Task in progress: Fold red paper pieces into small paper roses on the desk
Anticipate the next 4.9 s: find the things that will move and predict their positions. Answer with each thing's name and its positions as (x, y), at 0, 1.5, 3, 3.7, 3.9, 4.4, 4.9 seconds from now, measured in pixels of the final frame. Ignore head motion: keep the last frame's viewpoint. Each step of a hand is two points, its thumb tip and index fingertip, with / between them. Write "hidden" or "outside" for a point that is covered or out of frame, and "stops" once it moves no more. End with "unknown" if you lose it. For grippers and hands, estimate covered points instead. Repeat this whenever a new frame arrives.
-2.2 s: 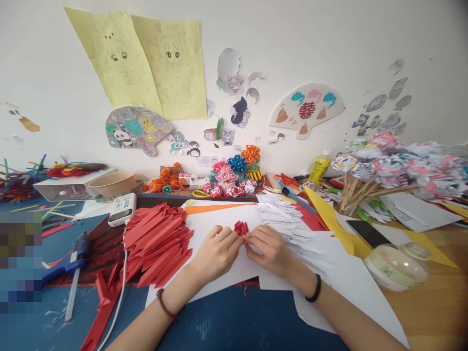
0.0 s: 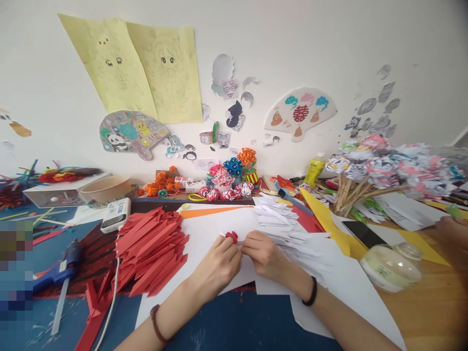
left hand: (241, 255)/(235, 264) (241, 242)/(239, 246) (229, 230)/(228, 239) (230, 232)/(230, 236) (231, 243)/(230, 224) (235, 250)/(231, 239) (232, 244)/(234, 232)
right hand: (248, 247)/(248, 263) (244, 245)/(248, 255) (246, 251)/(245, 261) (246, 247)/(245, 252) (246, 245)/(246, 250) (245, 241)/(240, 241) (238, 253)/(236, 229)

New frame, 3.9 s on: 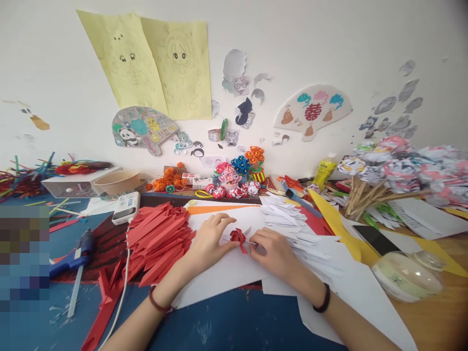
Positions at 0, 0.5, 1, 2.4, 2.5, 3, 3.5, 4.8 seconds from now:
red and white paper rose: (238, 238) (243, 241) (244, 236) (246, 244) (245, 244) (245, 245) (244, 243) (244, 241)
left hand: (239, 241)/(238, 222) (242, 248)/(239, 237) (240, 242)/(242, 230) (240, 232)/(238, 241) (239, 232)/(235, 243) (239, 231)/(229, 243) (237, 231)/(234, 240) (238, 231)/(233, 236)
right hand: (253, 243)/(253, 249) (252, 240)/(247, 240) (245, 252)/(244, 227) (248, 253)/(244, 237) (247, 253)/(244, 239) (248, 256)/(242, 239) (247, 248)/(243, 235) (248, 246)/(246, 228)

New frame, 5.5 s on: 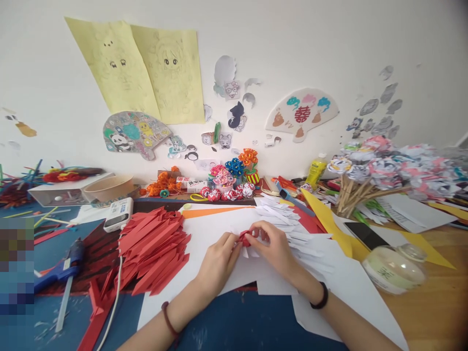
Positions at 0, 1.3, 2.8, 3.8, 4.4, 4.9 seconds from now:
left hand: (239, 244)/(241, 248) (239, 253)/(238, 260) (232, 240)/(232, 241) (239, 248)/(239, 246) stops
right hand: (248, 235)/(251, 235) (248, 239)/(250, 244) (252, 239)/(247, 236) (247, 251)/(238, 238) (248, 252)/(237, 235) (246, 249)/(238, 236)

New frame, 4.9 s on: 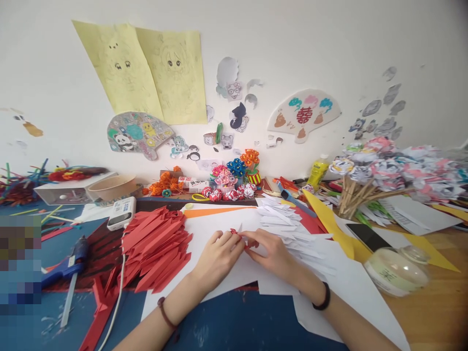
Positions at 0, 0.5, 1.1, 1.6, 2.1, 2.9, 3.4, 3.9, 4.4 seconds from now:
left hand: (240, 248)/(243, 245) (238, 246)/(241, 243) (238, 247)/(241, 244) (240, 249)/(240, 248) (240, 246)/(242, 245) (240, 245)/(242, 241) (241, 245)/(241, 241) (241, 247)/(240, 255) (240, 246)/(242, 250)
right hand: (248, 247)/(240, 235) (247, 248)/(242, 234) (246, 244)/(246, 250) (246, 248)/(246, 255) (248, 247)/(247, 252) (249, 248)/(247, 251) (249, 248)/(247, 252) (247, 248)/(245, 250) (250, 244)/(244, 245)

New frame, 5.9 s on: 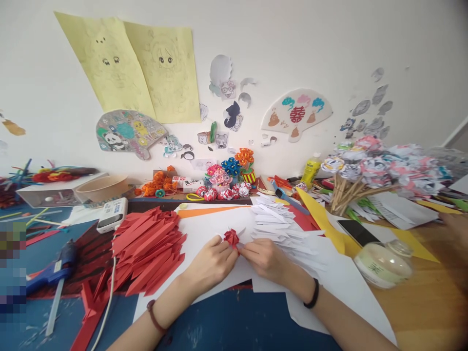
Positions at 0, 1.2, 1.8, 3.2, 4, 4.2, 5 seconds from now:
left hand: (236, 254)/(230, 264) (235, 249)/(232, 256) (237, 254)/(233, 262) (238, 254)/(233, 261) (238, 255)/(233, 264) (238, 253)/(233, 261) (239, 251)/(240, 255)
right hand: (246, 252)/(244, 259) (245, 248)/(239, 248) (246, 250)/(248, 261) (244, 254)/(245, 258) (246, 251)/(247, 260) (247, 249)/(241, 253) (248, 245)/(244, 249)

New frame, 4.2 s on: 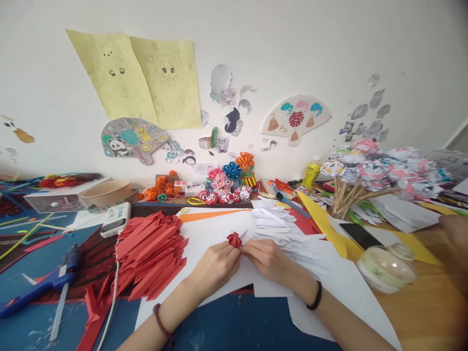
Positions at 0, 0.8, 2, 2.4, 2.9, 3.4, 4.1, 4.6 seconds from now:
left hand: (239, 257)/(234, 265) (240, 255)/(241, 259) (241, 251)/(243, 253) (238, 244)/(239, 250) (241, 249)/(241, 253) (237, 248)/(239, 253) (238, 245)/(241, 250) (239, 245)/(240, 254)
right hand: (247, 253)/(242, 257) (249, 249)/(244, 253) (248, 253)/(253, 264) (248, 254)/(251, 264) (247, 254)/(251, 265) (245, 254)/(250, 264) (246, 252)/(248, 256) (244, 255)/(248, 262)

